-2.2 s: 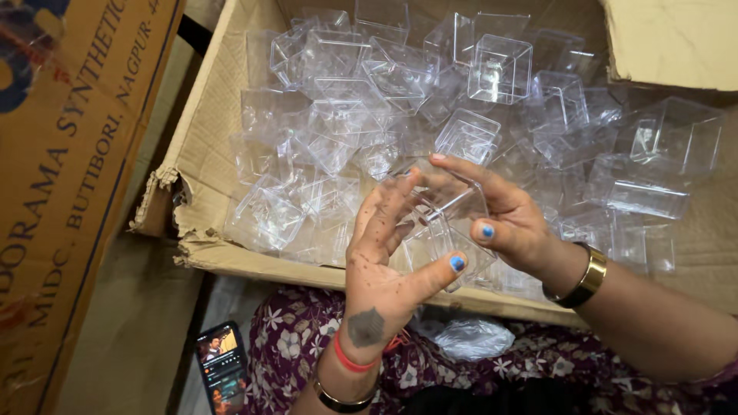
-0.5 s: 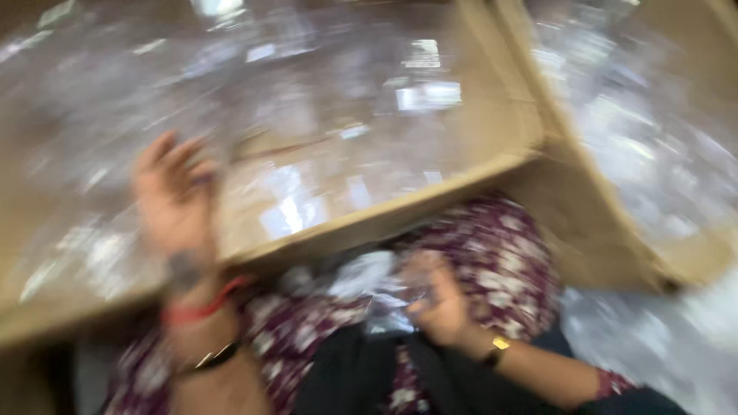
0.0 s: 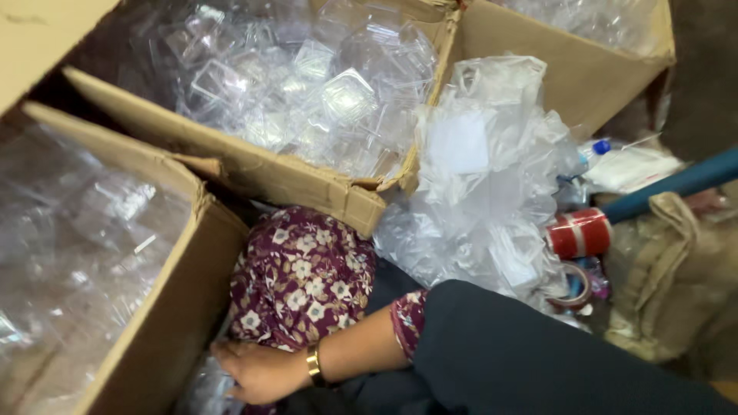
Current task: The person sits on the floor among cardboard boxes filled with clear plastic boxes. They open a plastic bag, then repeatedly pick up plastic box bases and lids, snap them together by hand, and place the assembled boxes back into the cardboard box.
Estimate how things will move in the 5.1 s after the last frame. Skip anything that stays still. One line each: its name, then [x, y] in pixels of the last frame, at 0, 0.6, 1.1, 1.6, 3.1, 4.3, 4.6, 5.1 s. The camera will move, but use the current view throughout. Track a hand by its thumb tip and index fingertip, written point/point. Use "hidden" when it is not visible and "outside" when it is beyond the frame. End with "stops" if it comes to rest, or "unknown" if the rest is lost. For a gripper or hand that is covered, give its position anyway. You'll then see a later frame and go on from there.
clear plastic box base: hidden hidden hidden hidden outside [241, 365] [252, 352] [239, 358]
clear plastic lid: hidden hidden hidden hidden [248, 372] [270, 310] [259, 325] [244, 339]
right hand: [232, 392]/[216, 345] [248, 360]/[216, 360] [203, 287]/[184, 294] [152, 207]/[137, 189] [262, 325]/[233, 317] [292, 275]/[257, 274] [289, 299]/[259, 279] [276, 325]/[248, 296]

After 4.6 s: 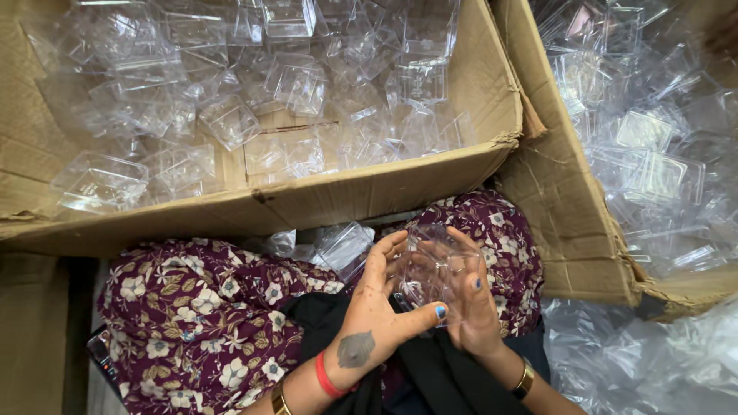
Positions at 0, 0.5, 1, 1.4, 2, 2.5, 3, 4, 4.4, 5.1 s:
clear plastic box base: [422, 277] [408, 268] [373, 300] [383, 282] stops
clear plastic lid: [444, 267] [423, 262] [377, 295] [383, 282] stops
clear plastic lid: hidden hidden hidden hidden hidden hidden hidden [374, 111] [478, 102] [468, 119]
left hand: [439, 310]/[402, 233] [428, 302]/[409, 240] [357, 264]/[338, 235] [221, 96]/[211, 76] [263, 157]/[261, 151] [242, 84]/[250, 67] [236, 134]/[195, 120] [288, 152]/[249, 102] [309, 105]/[310, 91] [304, 62]/[304, 42]
right hand: [476, 276]/[452, 233] [442, 277]/[431, 233] [398, 286]/[390, 259] [421, 188]/[423, 179] [423, 146]/[432, 160] [377, 146]/[370, 139] [396, 164]/[400, 159] [374, 110]/[372, 107] [427, 138]/[476, 99] [424, 144]/[485, 109]

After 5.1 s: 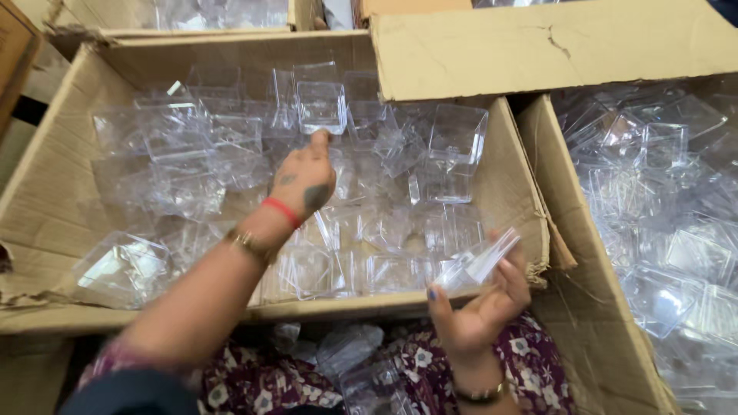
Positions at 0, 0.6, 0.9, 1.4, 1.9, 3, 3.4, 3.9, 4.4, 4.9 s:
clear plastic lid: [479, 265] [384, 346] [380, 347] [378, 352] [382, 354] [377, 348] [373, 344] [386, 359] [379, 309] [381, 326]
clear plastic box base: hidden [342, 354] [345, 350] [346, 354] [343, 356] [344, 351] [344, 348] [353, 357] [383, 335] [377, 346]
left hand: [325, 165]/[328, 146] [340, 408]/[313, 304] outside/[313, 279] outside/[351, 321] outside/[345, 329] outside/[353, 329] outside/[351, 326] outside/[352, 325] [346, 357]/[335, 291] [377, 393]/[355, 311]
right hand: [430, 284]/[497, 258] [387, 404]/[402, 317] outside/[388, 343] outside/[377, 370] outside/[384, 367] outside/[383, 360] outside/[375, 361] outside/[410, 296] [386, 359]/[393, 267] [426, 334]/[400, 287]

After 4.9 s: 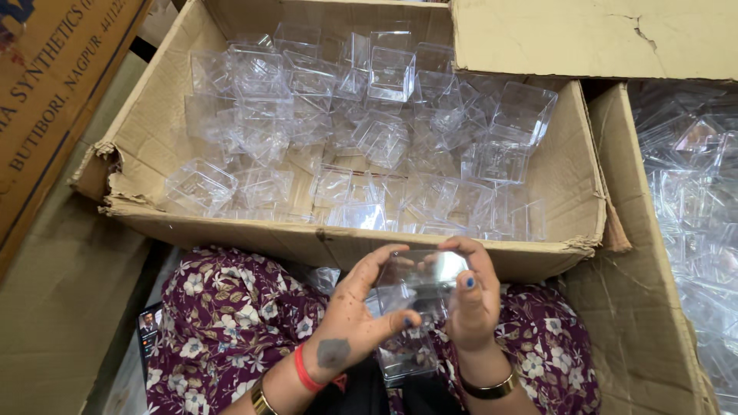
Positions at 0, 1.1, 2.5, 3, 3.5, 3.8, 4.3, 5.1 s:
clear plastic lid: [424, 271] [437, 282] [383, 336] stops
clear plastic box base: [417, 288] [434, 296] [383, 338] stops
clear plastic lid: hidden hidden hidden hidden [473, 244] [511, 245] [512, 235] [517, 240]
left hand: [418, 318]/[405, 249] [418, 319]/[399, 244] [376, 215]/[366, 213] [375, 182]/[367, 178] [459, 224]/[464, 223] [388, 181]/[371, 181] [334, 166]/[328, 164] [349, 163]/[334, 150]
right hand: [469, 278]/[447, 241] [519, 278]/[452, 259] [536, 246]/[520, 237] [470, 235]/[474, 245] [450, 256]/[537, 210] [477, 267]/[556, 221] [475, 273]/[551, 216] [492, 290]/[560, 223]

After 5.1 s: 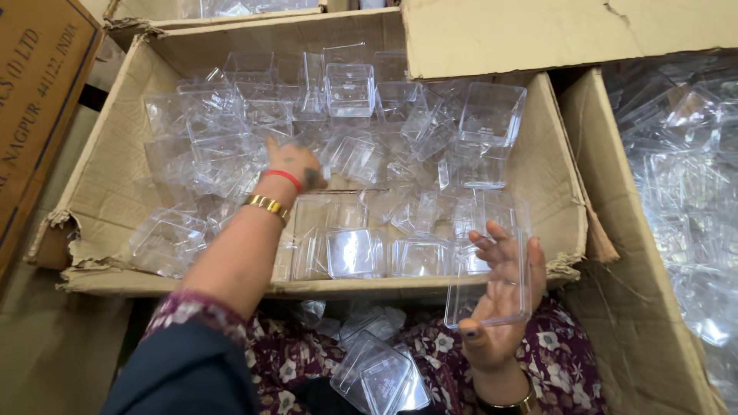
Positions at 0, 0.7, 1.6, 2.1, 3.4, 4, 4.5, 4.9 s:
clear plastic lid: [489, 265] [481, 321] [501, 329] [422, 346] [397, 320] [299, 347] [305, 339] [305, 339]
clear plastic box base: hidden [384, 362] [404, 349] [389, 348] [391, 337] [300, 349] [305, 341] [305, 341]
left hand: [325, 183]/[309, 172] [414, 396]/[385, 358] [419, 394]/[386, 276] [405, 406]/[389, 282] [391, 367]/[367, 280] [307, 333]/[306, 301] [365, 216]/[358, 206] [365, 190]/[363, 187]
right hand: [465, 328]/[535, 239] [513, 359]/[511, 247] [526, 383]/[507, 252] [440, 414]/[428, 298] [448, 368]/[424, 279] [528, 277]/[504, 265] [445, 268]/[453, 274] [441, 265]/[448, 270]

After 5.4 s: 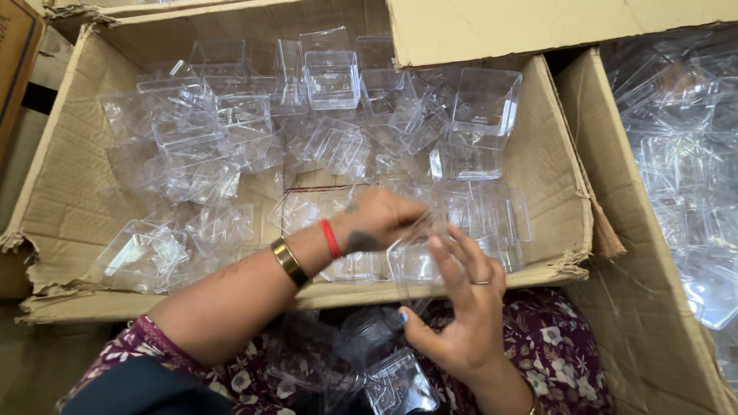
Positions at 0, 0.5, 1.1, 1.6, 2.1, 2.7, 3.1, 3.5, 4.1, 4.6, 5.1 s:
clear plastic lid: [421, 259] [522, 266] [433, 335] [415, 349] [418, 337] [416, 335] [403, 320] [315, 332] hidden hidden hidden
clear plastic box base: hidden [346, 250] [397, 311] [384, 303] [381, 291] [384, 305] [402, 306] [337, 324] hidden hidden hidden
left hand: [427, 225]/[423, 216] [361, 226]/[343, 214] [395, 372]/[376, 311] outside/[361, 277] [373, 409]/[368, 290] [374, 396]/[368, 288] [357, 353]/[363, 269] [335, 374]/[298, 307] [434, 394]/[444, 363] [368, 197]/[379, 197] [361, 217]/[358, 209]
right hand: [406, 312]/[440, 238] [494, 311]/[558, 252] [436, 402]/[451, 313] outside/[430, 347] outside/[428, 364] [444, 413]/[436, 349] [400, 368]/[444, 298] [472, 361]/[463, 267] [476, 293]/[463, 277] [461, 275]/[460, 287] [454, 289]/[455, 292]

